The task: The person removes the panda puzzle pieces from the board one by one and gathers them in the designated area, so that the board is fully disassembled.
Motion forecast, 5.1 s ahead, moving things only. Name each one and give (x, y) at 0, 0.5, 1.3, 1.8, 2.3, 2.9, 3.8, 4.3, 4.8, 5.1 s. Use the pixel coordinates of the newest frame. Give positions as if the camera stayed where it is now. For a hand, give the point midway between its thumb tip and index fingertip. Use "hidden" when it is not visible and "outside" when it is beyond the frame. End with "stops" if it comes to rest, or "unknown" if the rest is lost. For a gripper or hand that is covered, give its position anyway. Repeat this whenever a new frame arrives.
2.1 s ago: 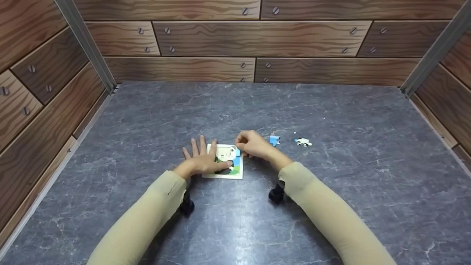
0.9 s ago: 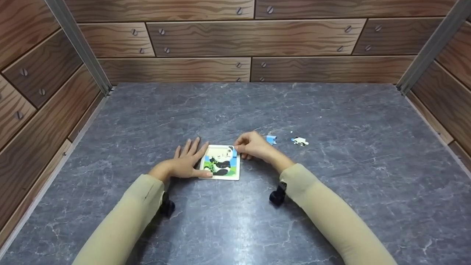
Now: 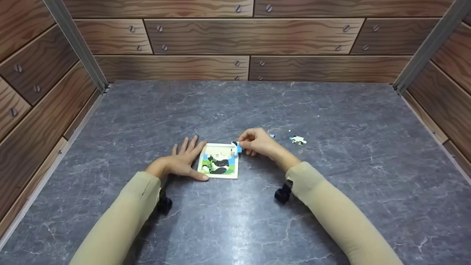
blue puzzle piece with panda ear: (236, 148) (250, 148) (286, 147) (311, 143) (320, 144) stops
right hand: (245, 148) (259, 146) (293, 147) (318, 143) (328, 143) (326, 142) (298, 147) (280, 153) (265, 156) (254, 158)

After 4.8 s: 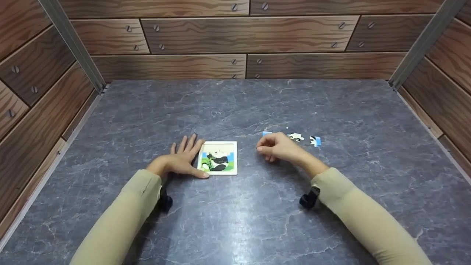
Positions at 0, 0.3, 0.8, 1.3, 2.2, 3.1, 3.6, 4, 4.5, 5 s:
right hand: (263, 153) (252, 155) (236, 155) (223, 154) (215, 156) (214, 160) (216, 154) (216, 154) (217, 157) (220, 157)

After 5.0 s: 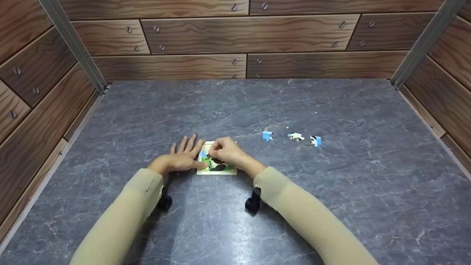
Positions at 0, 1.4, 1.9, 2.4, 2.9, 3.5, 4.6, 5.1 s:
blue and green puzzle piece with bamboo: (206, 155) (229, 149) (248, 150) (264, 153) (269, 155) stops
right hand: (220, 157) (241, 150) (259, 150) (274, 153) (280, 156) (275, 153) (234, 156) (228, 156)

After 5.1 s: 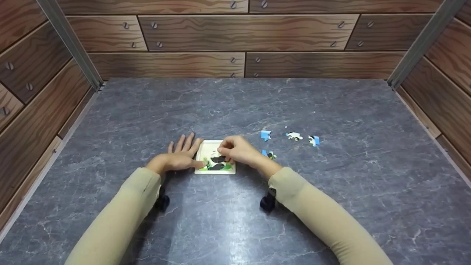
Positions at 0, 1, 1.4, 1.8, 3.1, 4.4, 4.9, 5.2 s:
black and white panda body puzzle piece: (215, 157) (215, 157) (214, 158) (214, 158) (216, 156) (224, 159) (241, 163) (252, 164)
right hand: (226, 155) (221, 154) (221, 154) (221, 154) (226, 152) (233, 155) (247, 159) (257, 160)

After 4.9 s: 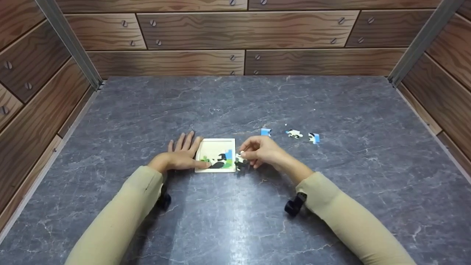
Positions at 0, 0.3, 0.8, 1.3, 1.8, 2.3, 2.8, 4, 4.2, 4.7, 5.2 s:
black and white panda body puzzle piece: (241, 161) (251, 162) (274, 159) (292, 155) stops
right hand: (247, 157) (257, 158) (280, 154) (296, 151) (300, 150) (294, 151) (276, 155) (238, 155) (235, 155) stops

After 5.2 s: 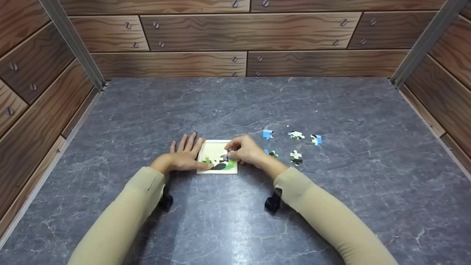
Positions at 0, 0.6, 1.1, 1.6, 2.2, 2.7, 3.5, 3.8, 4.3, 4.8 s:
blue puzzle piece with panda arm: (228, 157) (228, 157) (228, 157) (228, 157) (228, 157) (227, 157) (227, 157) (229, 156) (241, 155) (265, 153)
right hand: (234, 157) (234, 155) (237, 156) (237, 158) (237, 157) (237, 157) (236, 156) (238, 155) (250, 155) (274, 154)

